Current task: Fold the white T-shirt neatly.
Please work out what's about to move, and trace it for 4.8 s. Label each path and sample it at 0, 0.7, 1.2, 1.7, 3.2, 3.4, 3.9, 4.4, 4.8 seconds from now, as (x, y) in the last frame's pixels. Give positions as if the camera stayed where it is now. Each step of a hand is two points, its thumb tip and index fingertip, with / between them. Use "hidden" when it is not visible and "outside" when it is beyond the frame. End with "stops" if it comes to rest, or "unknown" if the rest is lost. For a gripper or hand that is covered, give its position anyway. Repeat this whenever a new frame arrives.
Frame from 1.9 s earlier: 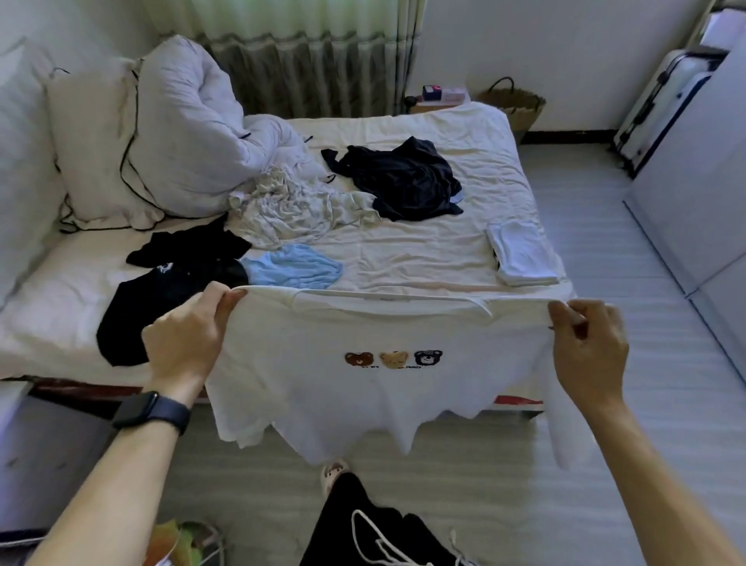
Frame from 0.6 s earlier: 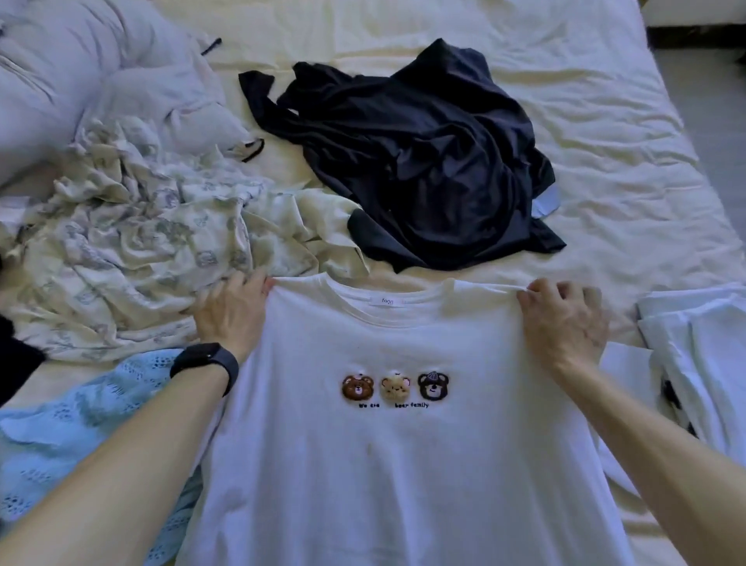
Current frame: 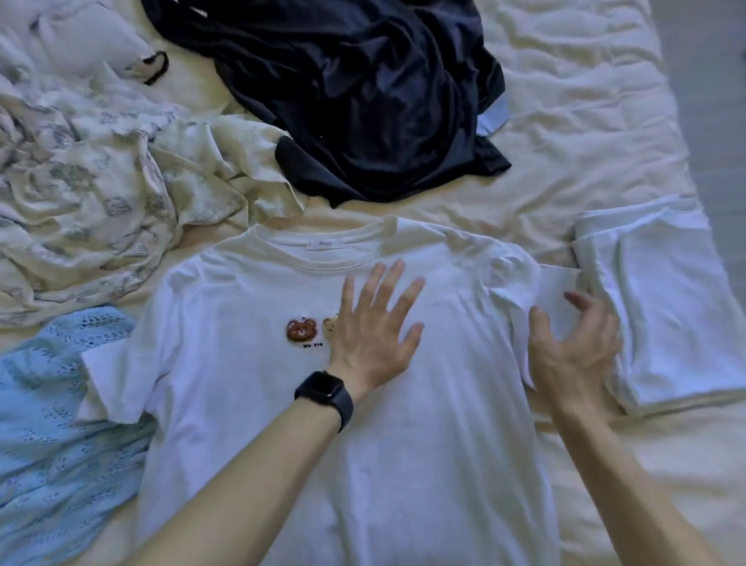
white T-shirt with bear print: (350, 408) (392, 425) (370, 429) (347, 427) (343, 435) (359, 422) (357, 415) (348, 417) (358, 427)
left hand: (422, 325)/(419, 279) (480, 322)/(469, 298) (479, 293)/(477, 292) (413, 288)/(387, 266) (414, 277)/(403, 274) (462, 250)/(455, 249) (477, 247)/(475, 247) (401, 300)/(383, 309) (392, 329)/(374, 300)
right hand: (540, 310)/(569, 300) (632, 294)/(633, 272) (486, 420)/(496, 406) (470, 378)/(458, 379) (477, 387)/(474, 389) (519, 377)/(525, 381) (489, 389)/(487, 393) (435, 421)/(437, 429) (451, 432)/(458, 463)

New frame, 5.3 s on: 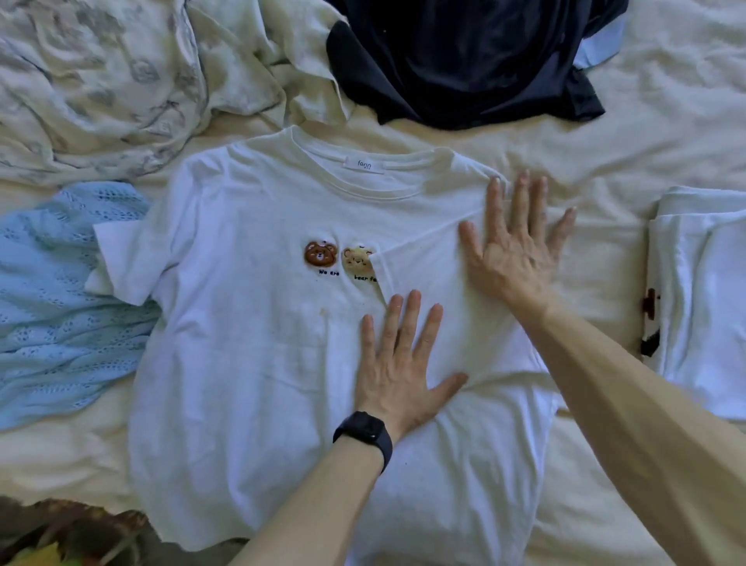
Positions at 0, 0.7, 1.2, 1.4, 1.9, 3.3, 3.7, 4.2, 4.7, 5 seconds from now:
white T-shirt with bear print: (344, 344) (344, 344) (298, 350) (300, 337) (268, 344) (335, 348) (321, 345) (339, 353) (346, 342) (350, 349)
left hand: (456, 371)/(427, 307) (99, 299)/(56, 274) (26, 288)/outside (47, 291)/(32, 287) (23, 277)/(8, 283) (162, 297)/(153, 288) (156, 281)/(161, 292) (198, 164)/(197, 197) (205, 203)/(181, 185) (214, 354)/(230, 335)
right hand: (468, 223)/(503, 183) (152, 293)/(188, 232) (22, 151)/(52, 162) (36, 163)/(48, 151) (20, 156)/outside (215, 184)/(238, 186) (187, 159)/(203, 167) (288, 247)/(308, 243) (245, 286)/(276, 305) (261, 294)/(272, 305)

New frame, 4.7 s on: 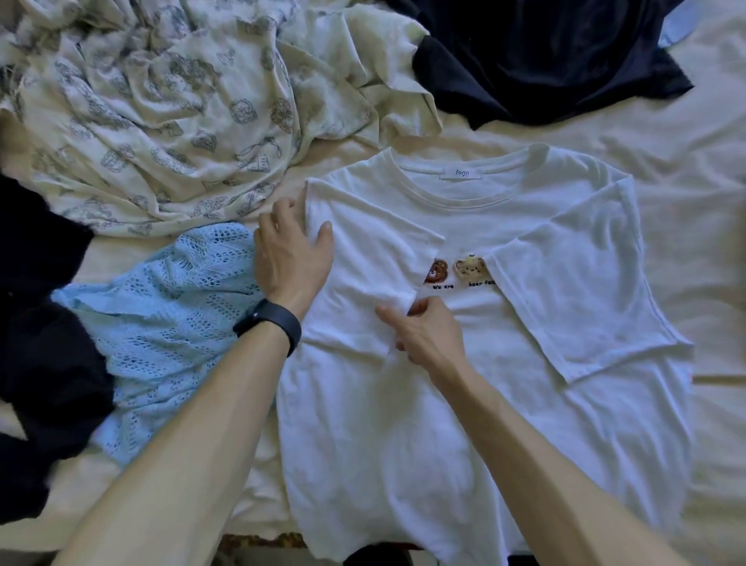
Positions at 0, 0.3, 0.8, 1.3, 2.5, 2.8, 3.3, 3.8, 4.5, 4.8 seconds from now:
white T-shirt with bear print: (478, 344) (481, 351) (465, 362) (468, 364) (498, 418) (497, 439) outside outside (488, 457) (481, 405)
left hand: (326, 231)/(296, 217) (357, 374)/(370, 354) (354, 375)/(367, 367) (350, 362)/(330, 317) outside outside outside outside (232, 409)/(220, 401) (265, 335)/(254, 346)
right hand: (379, 305)/(405, 318) (396, 310)/(404, 319) (433, 242)/(446, 241) (442, 333)/(470, 292) outside/(647, 563) outside outside outside outside (681, 323)/(689, 313)

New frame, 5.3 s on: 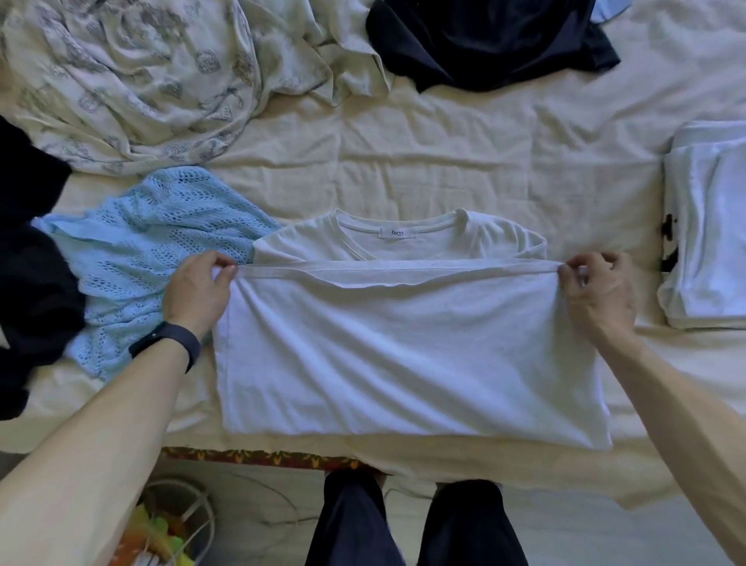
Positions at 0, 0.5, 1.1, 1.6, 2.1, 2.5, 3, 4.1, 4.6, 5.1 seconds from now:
white T-shirt with bear print: (408, 338) (404, 336) (402, 333) (406, 331) (408, 330) (411, 328) (410, 314) (405, 315) stops
left hand: (228, 264)/(229, 264) (320, 286)/(320, 262) (335, 274)/(325, 268) (322, 270)/(310, 258) (272, 279)/(252, 257) (250, 255)/(235, 266) (255, 210)/(243, 212) (217, 405)/(229, 408) (360, 394)/(340, 351) (324, 323)/(314, 284)
right hand: (567, 268)/(571, 269) (477, 286)/(475, 269) (467, 272)/(474, 267) (503, 278)/(505, 259) (532, 275)/(543, 258) (562, 250)/(560, 256) (555, 207)/(553, 216) (593, 398)/(590, 394) (420, 375)/(436, 349) (468, 301)/(496, 266)

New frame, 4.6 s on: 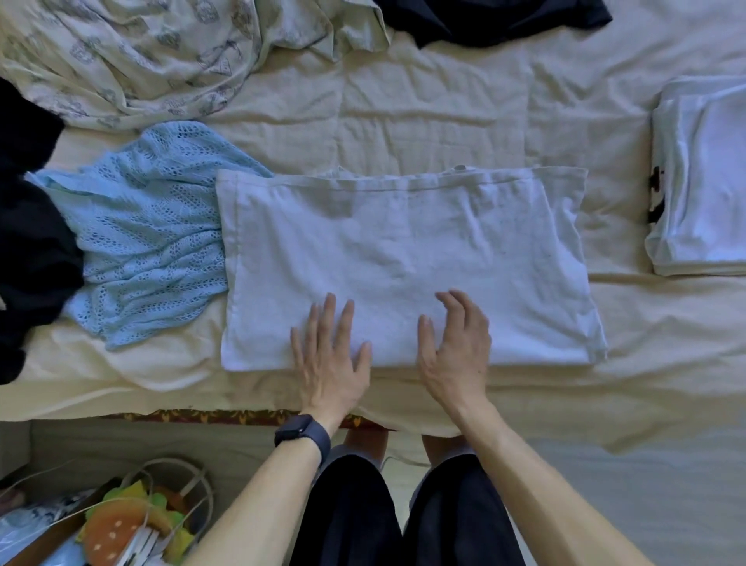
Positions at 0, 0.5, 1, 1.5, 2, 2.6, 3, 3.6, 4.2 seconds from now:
white T-shirt with bear print: (408, 268) (408, 268) (408, 268) (408, 268) (416, 266) (414, 266) (372, 264) (298, 285) (275, 287)
left hand: (367, 341)/(346, 300) (329, 276)/(318, 237) (340, 228)/(329, 190) (535, 362)/(541, 311) (554, 319)/(554, 333) (571, 331)/(560, 333) (479, 333)/(474, 343) (248, 352)/(254, 370) (237, 353)/(232, 374)
right hand: (425, 318)/(439, 295) (469, 252)/(495, 219) (512, 214)/(541, 185) (590, 272)/(607, 243) (620, 270)/(612, 287) (553, 228)/(554, 228) (517, 208)/(515, 197) (286, 211)/(298, 187) (242, 209)/(264, 192)

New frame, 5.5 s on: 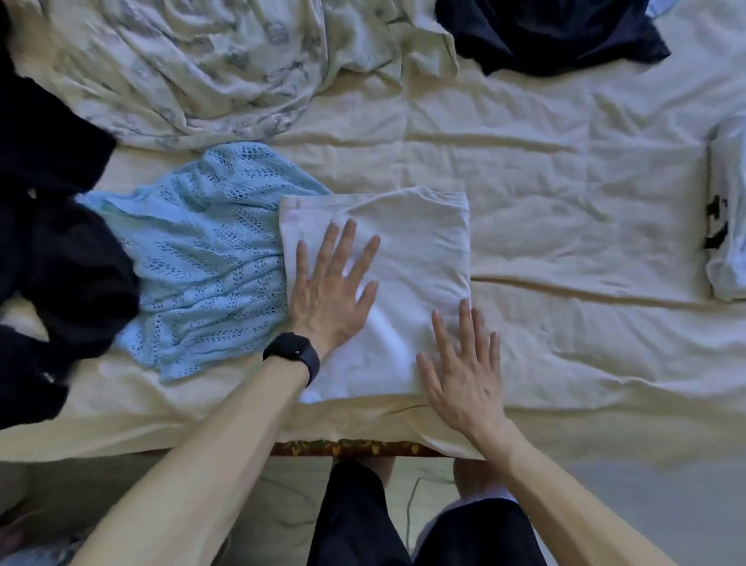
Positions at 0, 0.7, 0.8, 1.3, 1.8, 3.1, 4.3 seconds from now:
white T-shirt with bear print: (382, 294) (384, 298) (385, 298) (409, 398) (424, 475) (407, 376) (413, 383)
left hand: (377, 287)/(374, 242) (317, 365)/(299, 372) (314, 368)/(299, 372) (329, 482)/(317, 486) (319, 556)/(329, 546) (417, 400)/(411, 354) (341, 375)/(335, 379)
right hand: (424, 353)/(442, 311) (455, 368)/(454, 375) (457, 369)/(455, 374) (498, 463)/(499, 472) (542, 541)/(521, 517) (443, 370)/(454, 338) (478, 366)/(486, 353)

